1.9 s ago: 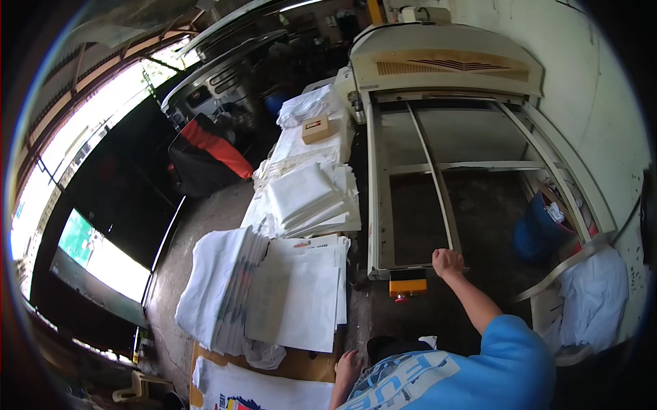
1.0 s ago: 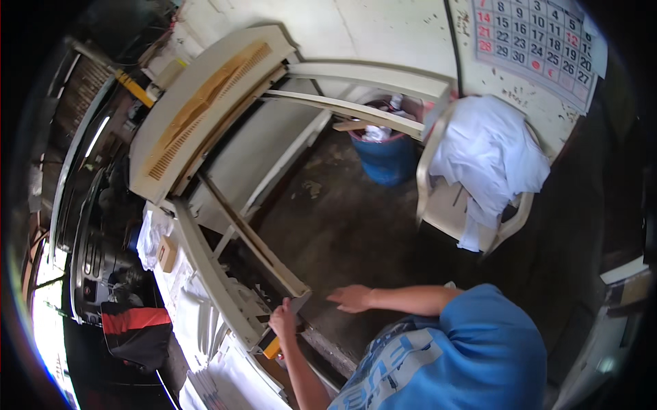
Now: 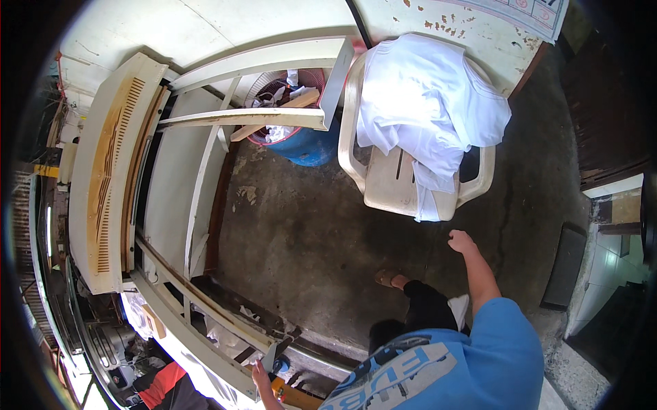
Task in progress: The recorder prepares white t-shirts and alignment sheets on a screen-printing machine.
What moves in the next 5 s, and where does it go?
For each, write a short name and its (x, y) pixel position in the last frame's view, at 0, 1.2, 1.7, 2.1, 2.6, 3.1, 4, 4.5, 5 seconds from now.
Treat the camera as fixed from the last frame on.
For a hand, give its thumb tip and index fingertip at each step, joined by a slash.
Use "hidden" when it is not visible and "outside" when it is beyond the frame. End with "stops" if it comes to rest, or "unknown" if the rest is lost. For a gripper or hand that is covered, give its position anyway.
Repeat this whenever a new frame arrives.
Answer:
large white cloth: (429, 105) (429, 105) (429, 105) (429, 105) (436, 102) (453, 84) (444, 94) (429, 89) (452, 61)
small white fabric scrap: hidden hidden hidden hidden (415, 77) (413, 76) (337, 66) (318, 174) (300, 201)
left hand: (256, 360)/(263, 367) (256, 359)/(263, 365) (259, 356)/(263, 360) (262, 348)/(249, 348) (339, 178)/(334, 163) (435, 92)/(428, 95) (296, 11)/(299, 2) (244, 157)/(247, 152) (244, 180)/(249, 175)
right hand: (450, 243)/(451, 236) (418, 214)/(421, 208) (473, 270)/(475, 267) (457, 186)/(456, 184) (479, 111)/(482, 105) (445, 96)/(452, 94) (493, 121)/(512, 118) (485, 110)/(492, 105) (506, 40)/(498, 43)

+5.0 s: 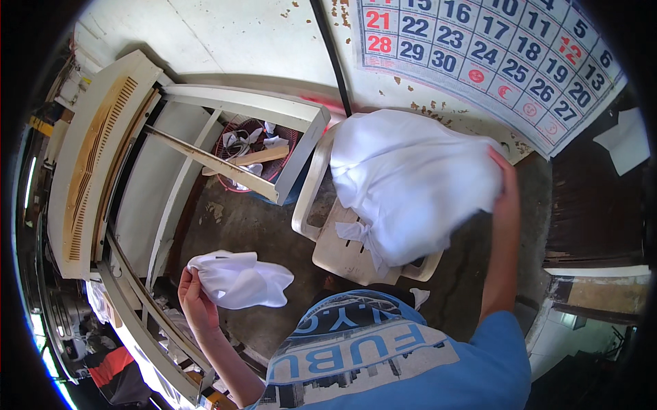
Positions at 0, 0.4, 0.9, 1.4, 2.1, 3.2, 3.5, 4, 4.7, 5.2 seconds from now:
large white cloth: (413, 182) (414, 205) (405, 212) (405, 212) (405, 212) (349, 258) (402, 230) (410, 214) (394, 227) (394, 227)
small white fabric scrap: (240, 280) (273, 264) (312, 258) (349, 253) (333, 248) (174, 327) (188, 327) (241, 305) (365, 259) hidden
left hand: (193, 269)/(198, 263) (220, 256)/(226, 253) (294, 245)/(293, 246) (333, 239)/(344, 240) (279, 223)/(290, 227) (141, 331)/(145, 322) (143, 329)/(146, 319) (174, 307)/(181, 305) (291, 326)/(302, 318) (257, 326)/(264, 320)
right hand: (495, 153)/(486, 151) (480, 224)/(486, 223) (412, 218)/(410, 217) (358, 254)/(353, 240) (358, 279)/(355, 268) (408, 251)/(399, 247) (503, 245)/(495, 240) (492, 247)/(502, 248) (378, 253)/(375, 252) (431, 231)/(425, 223)

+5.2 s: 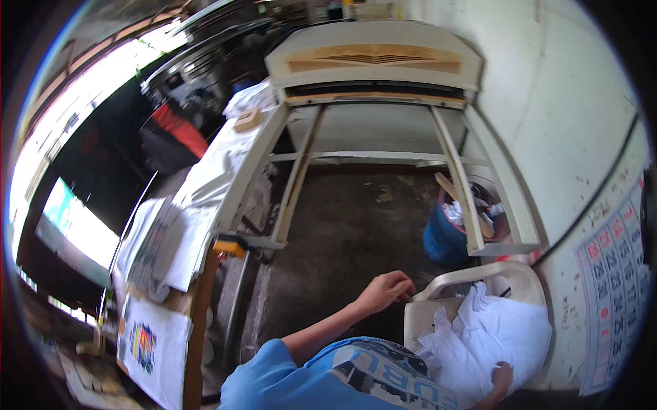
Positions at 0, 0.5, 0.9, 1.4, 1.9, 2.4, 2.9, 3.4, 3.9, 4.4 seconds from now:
white printed t-shirt panel: hidden (235, 134) (235, 134) (235, 134) (235, 134) (235, 134) (269, 129) (255, 148) (237, 187) (252, 186)
left hand: (409, 282)/(411, 286) (384, 287)/(370, 261) (321, 285)/(320, 269) (265, 248)/(266, 245) (216, 208)/(217, 208) (234, 187)/(234, 188) (248, 185)/(247, 186) (230, 196)/(229, 196) (210, 239)/(211, 245) (235, 237)/(238, 246)
right hand: (495, 370)/(497, 363) (384, 320)/(386, 287) (341, 298)/(351, 283) (314, 310)/(327, 308) (358, 310)/(367, 311) (367, 185)/(372, 187) (381, 186)/(385, 186) (385, 190)/(390, 191) (363, 253)/(368, 253) (378, 229)/(379, 230)

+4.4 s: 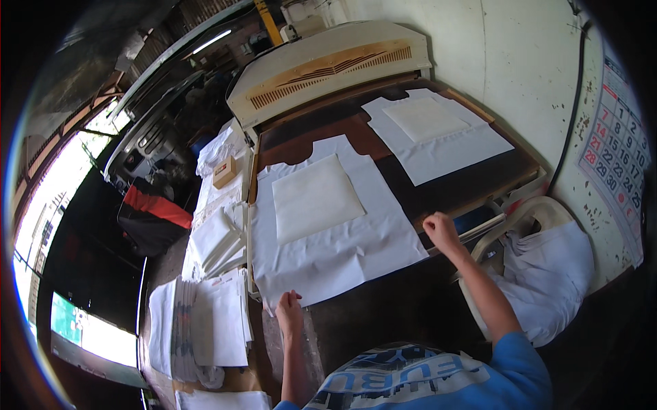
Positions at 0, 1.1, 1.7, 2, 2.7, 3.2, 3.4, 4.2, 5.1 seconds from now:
white printed t-shirt panel: (435, 135) (439, 143) (429, 176) stops
white transfer paper sheet: (316, 198) (316, 198) (313, 199) (319, 197) (320, 279) (334, 281) (338, 274) (279, 288) (165, 223)
white transfer paper sheet: (424, 118) (424, 118) (424, 118) (424, 118) (433, 162) (359, 237) (339, 262) (286, 279) (170, 219)
left hand: (293, 292)/(298, 299) (298, 344)/(303, 346) (278, 237)/(279, 240) (288, 234)/(279, 234) (334, 336)/(332, 331) (358, 321)/(363, 321) (360, 316)/(368, 317) (299, 326)/(310, 323) (255, 376)/(249, 394)
right hand: (428, 223)/(429, 223) (435, 189)/(438, 189) (430, 289)/(436, 290) (448, 276)/(452, 276) (418, 193)/(420, 190) (374, 287)/(373, 285) (372, 312)/(372, 311) (314, 277)/(314, 276) (164, 206)/(166, 205)

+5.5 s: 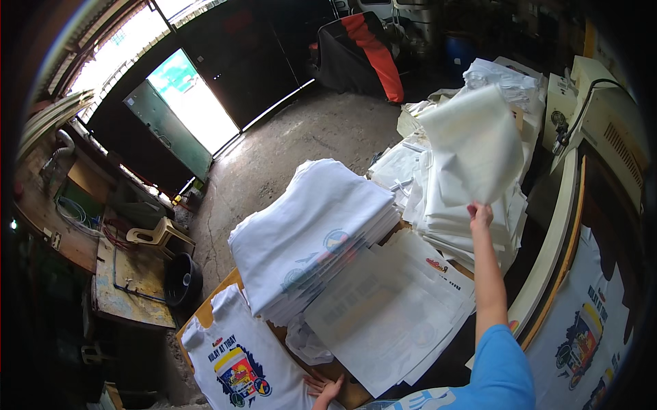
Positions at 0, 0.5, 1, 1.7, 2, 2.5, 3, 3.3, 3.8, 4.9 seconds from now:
white printed t-shirt panel: (575, 343) (575, 343) (575, 343) (575, 343) (575, 343) (575, 343) (575, 343) (575, 343) (575, 343) (540, 388)
white printed t-shirt panel: hidden hidden hidden hidden hidden hidden hidden hidden (602, 359) outside
white transfer paper sheet: (472, 149) (468, 193) stops
white transfer paper sheet: (472, 146) (469, 190) stops
left hand: (347, 373)/(311, 371) (342, 375)/(319, 373) (347, 365)/(310, 360) outside/(410, 400) outside outside outside unknown
right hand: (475, 200)/(480, 198) (456, 220)/(455, 223) (402, 348)/(400, 349) outside outside unknown

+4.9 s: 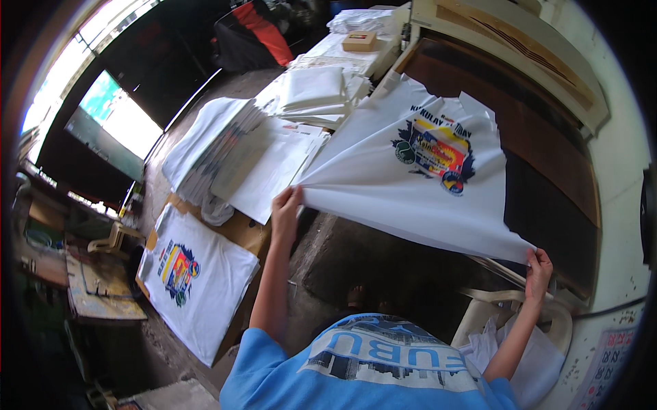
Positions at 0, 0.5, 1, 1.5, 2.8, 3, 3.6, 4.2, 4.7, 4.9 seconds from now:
white printed t-shirt panel: (416, 174) (335, 272) (283, 343) (240, 354) (147, 281) (105, 255) (188, 289) (194, 288) (197, 277) (197, 277)
white printed t-shirt panel: (421, 176) (339, 282) (278, 350) (235, 359) (146, 280) (105, 253) (182, 287) (191, 286) (197, 277) (197, 277)
left hand: (298, 189)/(304, 197) (235, 354)/(239, 351) (214, 401)/(217, 398) outside (76, 332)/(74, 335) (69, 339)/(66, 340) (197, 356)/(195, 356) (210, 356)/(211, 356) (231, 305)/(228, 296) (250, 309)/(249, 299)
right hand: (528, 249)/(529, 247) (446, 217)/(445, 199) (296, 189)/(298, 178) (190, 217)/(191, 203) (97, 161)/(98, 154) (98, 146)/(98, 138) (238, 240)/(238, 237) (274, 252)/(275, 243) (332, 351)/(334, 346) (344, 361)/(346, 355)

